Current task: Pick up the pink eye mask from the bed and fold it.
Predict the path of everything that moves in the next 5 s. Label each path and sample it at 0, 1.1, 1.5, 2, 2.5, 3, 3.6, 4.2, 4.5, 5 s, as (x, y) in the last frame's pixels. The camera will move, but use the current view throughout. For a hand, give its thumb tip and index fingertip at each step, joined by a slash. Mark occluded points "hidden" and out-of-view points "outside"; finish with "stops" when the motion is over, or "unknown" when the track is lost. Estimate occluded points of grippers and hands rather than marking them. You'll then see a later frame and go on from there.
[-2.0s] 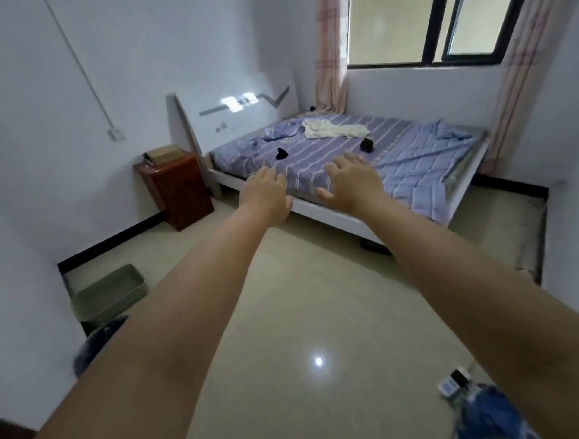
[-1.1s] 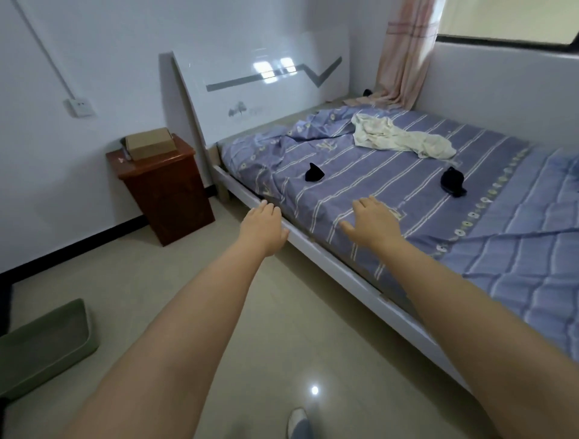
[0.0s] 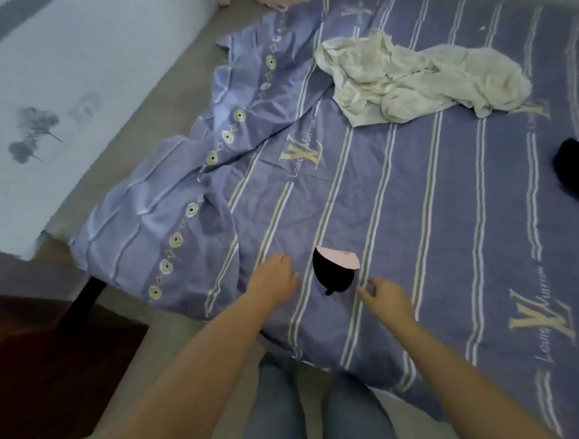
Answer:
pink eye mask: (335, 269) (342, 268) (339, 223) (390, 0) outside outside outside outside outside outside
left hand: (294, 271)/(285, 264) (327, 257)/(328, 257) (327, 218)/(328, 213) (365, 25)/outside outside unknown
right hand: (358, 290)/(367, 295) (364, 279)/(363, 272) (363, 270)/(363, 273) (513, 46)/(524, 18) unknown

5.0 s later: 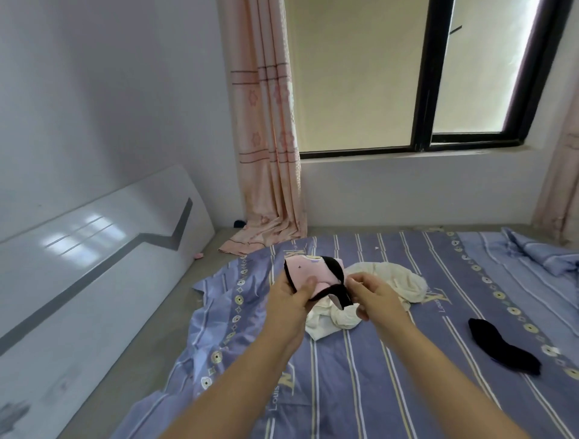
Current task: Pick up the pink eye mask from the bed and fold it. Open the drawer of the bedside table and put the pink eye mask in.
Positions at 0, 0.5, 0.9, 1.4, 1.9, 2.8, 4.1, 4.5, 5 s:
pink eye mask: (315, 276) (329, 305) (322, 287) outside hidden hidden hidden hidden hidden
left hand: (315, 278)/(319, 264) (334, 271)/(338, 267) (302, 254)/(305, 263) (166, 381)/(165, 389) unknown
right hand: (343, 279)/(342, 288) (342, 283)/(352, 281) (341, 289)/(343, 290) (202, 391)/(199, 393) unknown

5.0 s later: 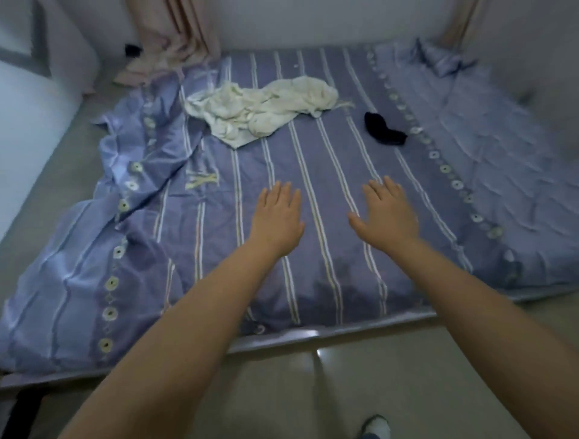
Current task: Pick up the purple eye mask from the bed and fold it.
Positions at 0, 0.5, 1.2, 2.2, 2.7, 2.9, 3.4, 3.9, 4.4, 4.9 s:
purple eye mask with black back: (384, 130) (384, 130) (384, 128) (454, 82) outside outside outside outside outside outside
left hand: (304, 216)/(295, 182) (402, 137)/(391, 113) (368, 166)/(352, 157) (446, 85)/(445, 80) outside outside outside outside outside outside
right hand: (350, 212)/(366, 183) (459, 134)/(465, 123) (393, 147)/(393, 135) (469, 86)/(466, 82) outside outside outside outside outside outside

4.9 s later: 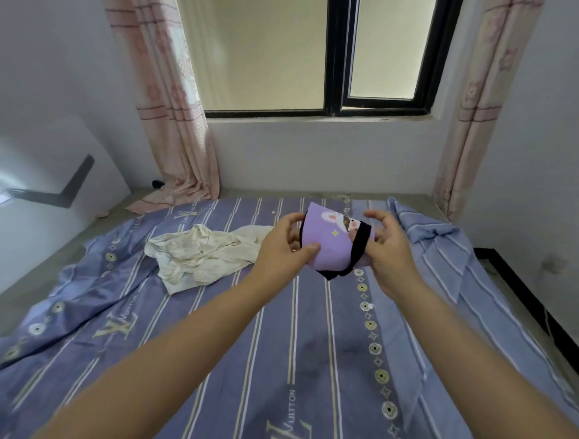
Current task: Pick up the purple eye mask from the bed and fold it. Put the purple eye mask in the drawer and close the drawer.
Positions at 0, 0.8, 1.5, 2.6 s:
purple eye mask with black back: (335, 240) outside hidden outside
left hand: (316, 244)/(308, 216) outside unknown
right hand: (350, 234)/(358, 218) outside outside outside

